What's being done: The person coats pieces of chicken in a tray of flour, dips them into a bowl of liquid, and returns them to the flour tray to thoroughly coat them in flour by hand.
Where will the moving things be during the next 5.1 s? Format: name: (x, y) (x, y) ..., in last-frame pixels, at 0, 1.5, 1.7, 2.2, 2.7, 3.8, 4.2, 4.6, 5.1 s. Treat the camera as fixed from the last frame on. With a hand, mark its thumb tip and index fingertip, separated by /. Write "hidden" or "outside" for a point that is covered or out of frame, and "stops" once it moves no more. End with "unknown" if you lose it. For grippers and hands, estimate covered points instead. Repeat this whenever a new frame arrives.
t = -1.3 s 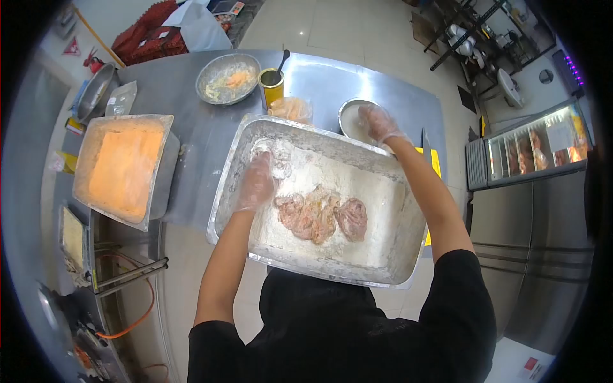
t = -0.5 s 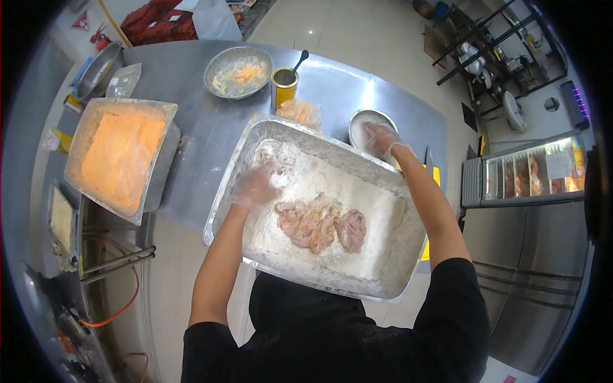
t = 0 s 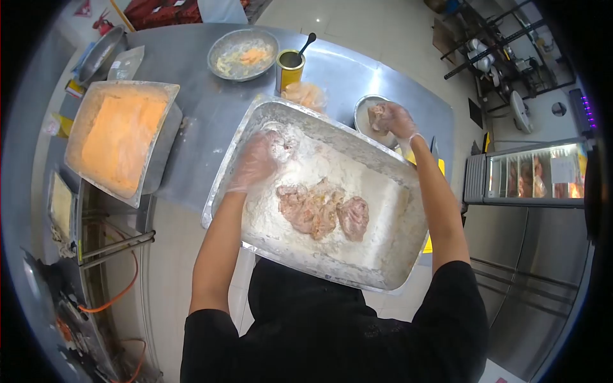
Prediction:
raw chicken piece: (376, 117) (331, 201) (331, 201) (331, 201) (331, 201) hidden hidden hidden hidden
raw chicken piece: (283, 146) (341, 130) (378, 113) (377, 121) (377, 121) (322, 204) stops
left hand: (273, 155)/(278, 134) (283, 140)/(281, 121) (288, 155)/(282, 125) (286, 150)/(280, 131) (285, 151)/(280, 130) (286, 132)/(282, 121) (292, 140)/(297, 125) (284, 143)/(289, 126) (281, 145)/(284, 124)
right hand: (378, 124)/(377, 110) (356, 150)/(357, 124) (395, 130)/(394, 112) (386, 127)/(382, 118) (387, 121)/(388, 118) (364, 169)/(365, 159) (319, 162)/(322, 131) (329, 153)/(314, 137) (320, 144)/(319, 131)

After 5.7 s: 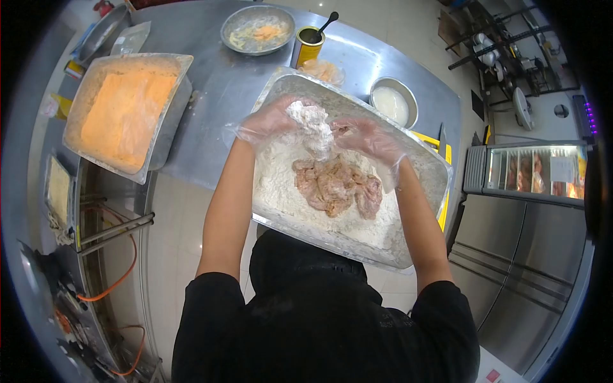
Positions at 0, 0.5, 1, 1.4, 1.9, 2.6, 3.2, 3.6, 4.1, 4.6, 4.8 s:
raw chicken piece: (319, 137) (327, 125) (406, 93) (392, 106) (388, 104) (407, 91) (404, 101) (416, 139) (351, 216) (353, 220) (353, 220)
raw chicken piece: (305, 114) (307, 111) (306, 107) (299, 105) (302, 108) (309, 112) (302, 113) (300, 112) (297, 110) (327, 128) (327, 123)
left hand: (302, 128)/(312, 104) (302, 126)/(311, 103) (314, 120)/(317, 95) (304, 116)/(307, 95) (312, 119)/(312, 100) (304, 121)/(305, 101) (305, 121)/(304, 104) (296, 118)/(299, 101) (300, 118)/(298, 101) (330, 131)/(332, 103) (330, 129)/(333, 105)
right hand: (336, 144)/(334, 132) (350, 134)/(342, 120) (418, 92)/(417, 89) (399, 109)/(395, 106) (399, 104)/(400, 102) (427, 96)/(423, 88) (416, 101)/(416, 97) (439, 140)/(439, 138) (362, 225)/(360, 220) (357, 168)/(364, 138) (338, 151)/(348, 132)

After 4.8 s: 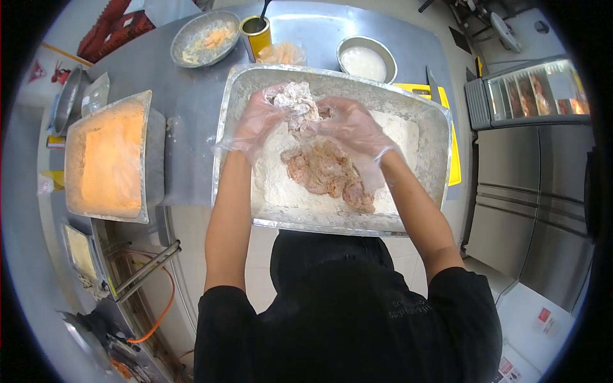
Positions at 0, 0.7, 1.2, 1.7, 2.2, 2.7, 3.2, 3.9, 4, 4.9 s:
raw chicken piece: (298, 105) (359, 60) (360, 62) (360, 68) (378, 50) (372, 146) (369, 159) hidden hidden hidden
left hand: (298, 112)/(294, 85) (270, 120)/(274, 100) (267, 137)/(270, 123) (265, 136)/(267, 123) (263, 129)/(272, 110) (261, 147)/(278, 120) (276, 201)/(276, 162) (288, 153)/(287, 124) (283, 140)/(308, 148) (287, 171)/(288, 163)
right hand: (312, 131)/(319, 108) (370, 57)/(372, 54) (365, 61)/(367, 59) (370, 62)/(368, 57) (392, 43)/(392, 40) (394, 128)/(396, 121) (310, 209)/(321, 209) (387, 168)/(394, 152) (372, 174)/(376, 153) (369, 189)/(360, 171)

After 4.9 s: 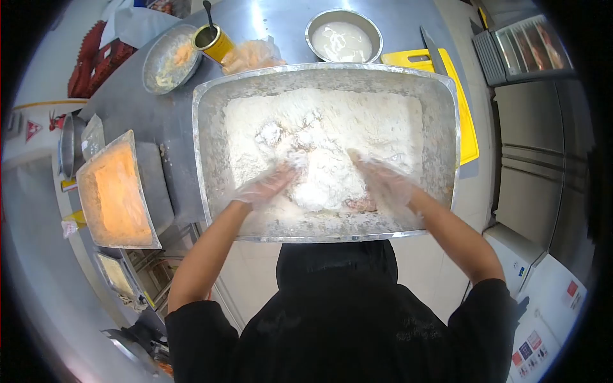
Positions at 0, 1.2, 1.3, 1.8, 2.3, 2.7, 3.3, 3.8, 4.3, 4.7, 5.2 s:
left hand: (279, 178)/(282, 165) (279, 162)/(267, 152) (298, 163)/(290, 153) (257, 118)/(251, 126) (263, 166)/(258, 160) (310, 151)/(307, 130) (296, 98)/(290, 104) (313, 178)/(302, 144) (263, 115)/(255, 105) (274, 142)/(264, 125) (321, 185)/(308, 130)
right hand: (371, 182)/(358, 162) (354, 178)/(354, 151) (336, 165)/(340, 149) (351, 111)/(351, 102) (365, 155)/(362, 139) (336, 155)/(329, 138) (336, 104)/(326, 97) (334, 167)/(333, 159) (367, 111)/(369, 95) (344, 136)/(341, 126) (325, 156)/(325, 148)

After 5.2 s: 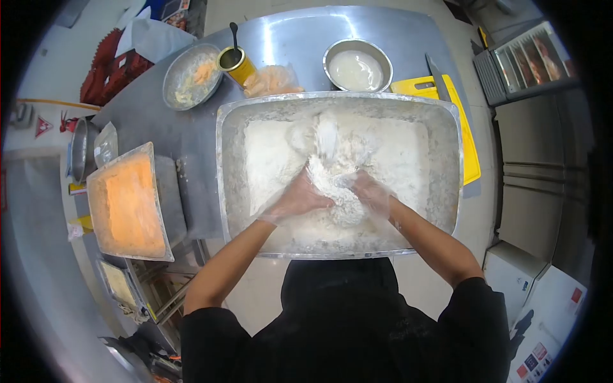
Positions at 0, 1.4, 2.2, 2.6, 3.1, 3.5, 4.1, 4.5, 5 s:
left hand: (338, 205)/(326, 153) (333, 198)/(326, 166) (292, 180)/(279, 160) (329, 198)/(321, 181) (279, 146)/(278, 140) (301, 158)/(294, 142) (321, 193)/(315, 171) (282, 149)/(279, 139) (292, 170)/(280, 155)
right hand: (340, 178)/(339, 172) (354, 176)/(350, 164) (367, 179)/(367, 159) (337, 185)/(341, 169) (367, 143)/(371, 128) (343, 151)/(339, 143) (350, 178)/(336, 157) (380, 129)/(382, 120) (377, 161)/(375, 149)

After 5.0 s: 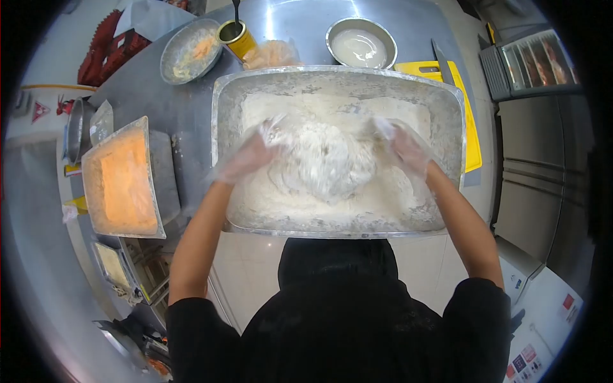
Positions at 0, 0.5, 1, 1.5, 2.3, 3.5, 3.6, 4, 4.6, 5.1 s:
left hand: (289, 144)/(278, 129) (330, 167)/(329, 163) (283, 120)/(271, 116) (294, 156)/(283, 133) (335, 172)/(333, 127) (334, 116)/(323, 114) (328, 126)/(321, 128) (315, 178)/(307, 149) (284, 155)/(280, 144) (318, 113)/(312, 106)
right hand: (377, 139)/(376, 127) (354, 148)/(342, 127) (368, 112)/(362, 98) (378, 167)/(384, 146) (365, 168)/(373, 156) (360, 115)/(351, 112) (351, 124)/(346, 113) (345, 201)/(355, 187) (364, 161)/(359, 128) (345, 116)/(334, 112)

